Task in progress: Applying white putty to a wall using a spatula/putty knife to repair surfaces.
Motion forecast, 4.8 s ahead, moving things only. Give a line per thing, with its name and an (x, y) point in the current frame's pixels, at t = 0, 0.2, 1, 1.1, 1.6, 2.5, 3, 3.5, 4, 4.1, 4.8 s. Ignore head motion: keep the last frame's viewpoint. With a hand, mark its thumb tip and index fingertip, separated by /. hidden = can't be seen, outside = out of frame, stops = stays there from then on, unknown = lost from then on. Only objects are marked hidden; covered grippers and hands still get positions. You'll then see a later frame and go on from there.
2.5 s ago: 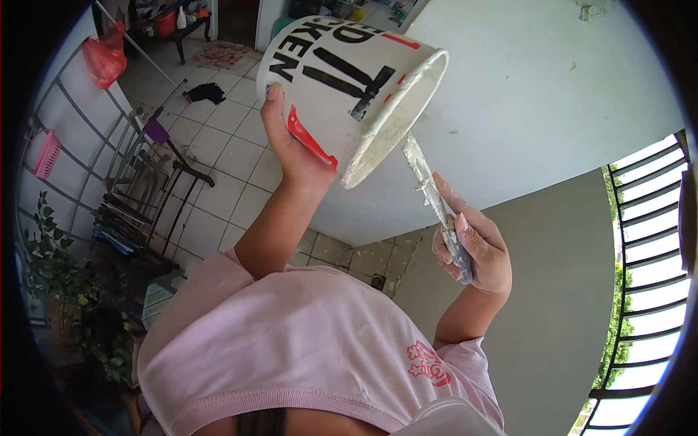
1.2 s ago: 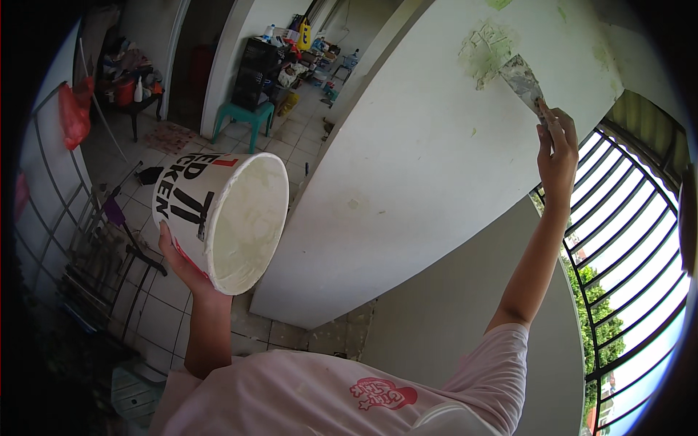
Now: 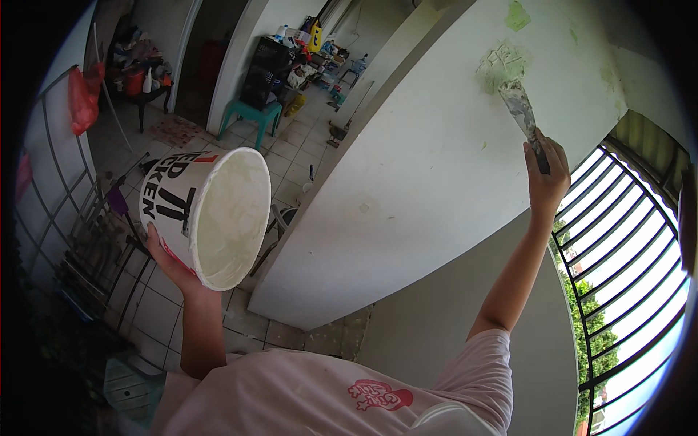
white KFC paper bucket: (209, 214) (206, 214) (223, 215) (229, 218) (222, 216) (234, 215) (242, 214) (230, 216) (228, 214) (227, 213) (236, 222)
metal putty knife: (527, 125) (521, 130) (516, 107) (527, 117) (517, 96) (526, 76) (543, 90) (531, 89) (523, 97) (529, 104) (368, 269)
right hand: (530, 144)/(539, 130) (532, 138)/(534, 122) (530, 115)/(527, 112) (537, 123)/(535, 120) (528, 104)/(526, 95) (536, 82)/(536, 80) (554, 97)/(553, 97) (541, 99)/(542, 99) (533, 107)/(538, 112) (539, 113)/(545, 117) (374, 282)/(367, 275)

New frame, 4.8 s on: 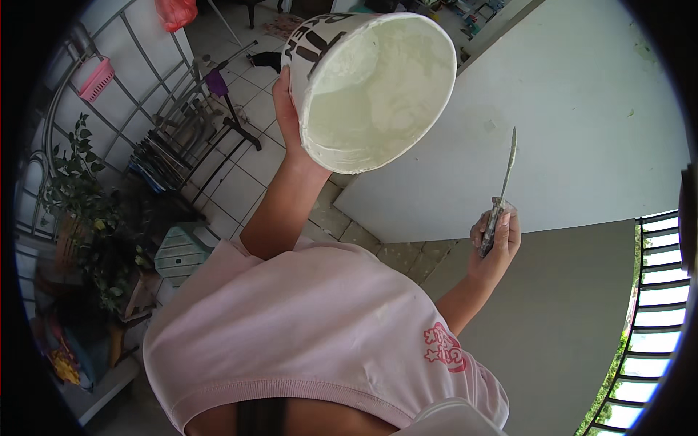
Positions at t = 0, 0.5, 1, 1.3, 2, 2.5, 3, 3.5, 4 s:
white KFC paper bucket: (369, 90) (393, 104) (409, 105) (452, 135) (556, 125) (573, 111) (578, 95) (587, 95) (593, 91)
metal putty knife: (502, 196) (414, 173) (428, 181) (518, 187) (674, 215) hidden hidden hidden hidden
left hand: (291, 70)/(341, 50) (322, 66)/(361, 52) (347, 83)/(390, 77) (393, 92)/(436, 104) (507, 80)/(534, 138) (515, 71)/(540, 129) (519, 61)/(550, 119) (528, 57)/(552, 113) (536, 55)/(562, 107)
right hand: (504, 213)/(497, 203) (418, 189)/(426, 168) (449, 206)/(435, 183) (537, 233)/(525, 200) unknown

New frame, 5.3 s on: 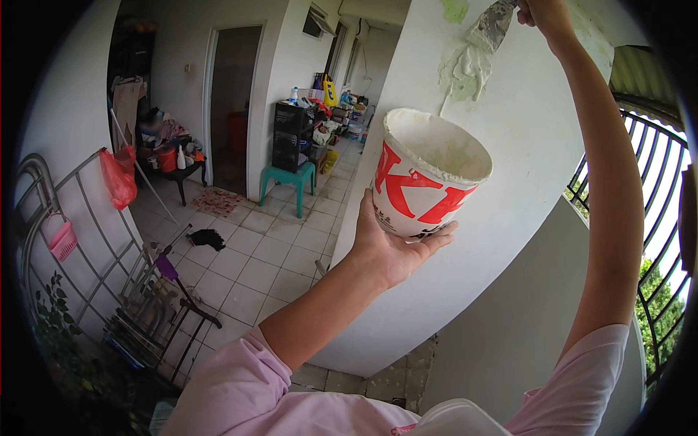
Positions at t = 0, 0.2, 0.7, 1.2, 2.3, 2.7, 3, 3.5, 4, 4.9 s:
white KFC paper bucket: (432, 172) (430, 171) (429, 170) (429, 170) (428, 171) (426, 170) (428, 174) (426, 173) (412, 229) (365, 286)
metal putty knife: (498, 17) (486, 27) (478, 27) (480, 28) (487, 47) (479, 46) (497, 28) (488, 39) (540, 207) (404, 329)
right hand: outside outside/(499, 6) outside/(489, 1) outside/(490, 7) (485, 13)/(496, 28) (484, 12)/(490, 26) outside/(509, 11) (489, 8)/(500, 25) (585, 228)/(575, 201) (428, 369)/(425, 349)

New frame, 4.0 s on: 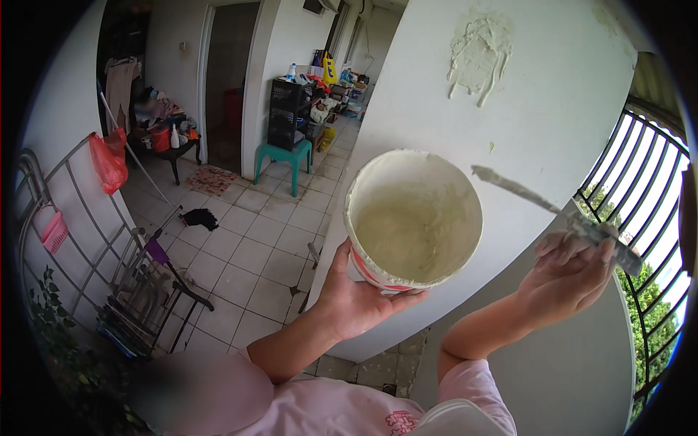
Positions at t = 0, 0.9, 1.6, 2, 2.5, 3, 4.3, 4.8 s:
white KFC paper bucket: (413, 221) (359, 280) (379, 303) (363, 283) (337, 297) (320, 280) (326, 255) (383, 254)
metal putty knife: (561, 213) (401, 331) (428, 344) (449, 322) (516, 259) (533, 45) (489, 133) (490, 208)
left hand: (352, 233)/(404, 248) (292, 285)/(333, 275) (314, 317)/(367, 297) (301, 301)/(356, 282) (270, 283)/(322, 283) (263, 258)/(316, 268) (278, 238)/(326, 256) (323, 248)/(377, 264)
right hand: (606, 244)/(598, 210) (424, 375)/(422, 352) (429, 374)/(442, 357) (429, 352)/(450, 324) (490, 280)/(513, 262) (530, 79)/(543, 66) (477, 156)/(494, 134) (504, 219)/(494, 198)

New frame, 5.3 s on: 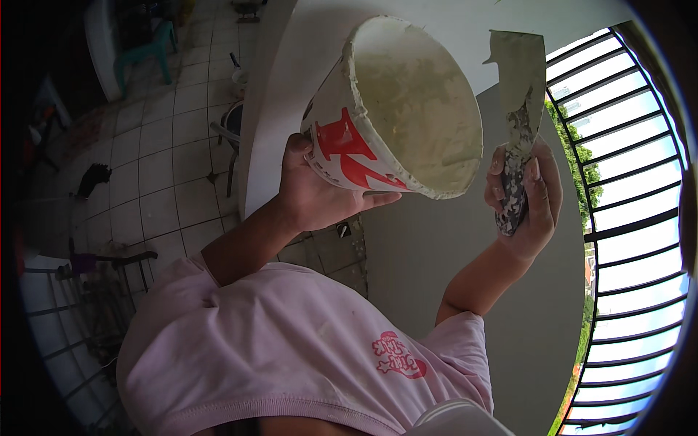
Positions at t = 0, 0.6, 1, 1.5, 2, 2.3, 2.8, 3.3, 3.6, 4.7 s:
white KFC paper bucket: (395, 111) (350, 96) (282, 94) (230, 99) (237, 95) (248, 103) (252, 94) (272, 91) (293, 88) (265, 84)
metal putty knife: (520, 131) (460, 197) (531, 114) outside outside outside outside outside outside outside
left hand: (304, 130)/(383, 120) (260, 152)/(342, 113) (197, 160)/(272, 101) (157, 175)/(217, 116) (158, 185)/(224, 110) (170, 188)/(229, 116) (178, 198)/(237, 116) (201, 192)/(256, 111) (220, 181)/(274, 104) (209, 178)/(257, 102)
right hand: (539, 165)/(512, 133) (453, 222)/(463, 187) (525, 121)/(530, 97) outside outside (522, 1)/outside outside outside unknown

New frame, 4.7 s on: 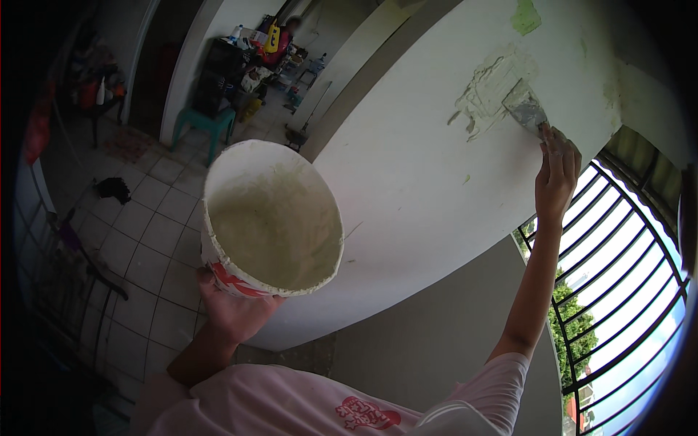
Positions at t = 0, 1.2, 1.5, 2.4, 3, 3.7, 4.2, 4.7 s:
white KFC paper bucket: (272, 219) (267, 228) (261, 227) (271, 228) (265, 228) (285, 240) (379, 249) (411, 228)
metal putty knife: (534, 120) (540, 114) (518, 91) (536, 120) (526, 132) (517, 135) (492, 137) (527, 167)
left hand: (206, 263)/(263, 230) (201, 269)/(260, 236) (192, 266)/(252, 234) (198, 263)/(258, 236) (194, 262)/(254, 238) (210, 268)/(270, 246) (326, 286)/(372, 263) (354, 277)/(402, 246)
right hand: (544, 144)/(542, 125) (552, 141)/(551, 122) (539, 127)/(535, 101) (546, 151)/(543, 128) (543, 168)/(538, 140) (538, 178)/(529, 142) (520, 183)/(505, 144) (550, 209)/(539, 173)

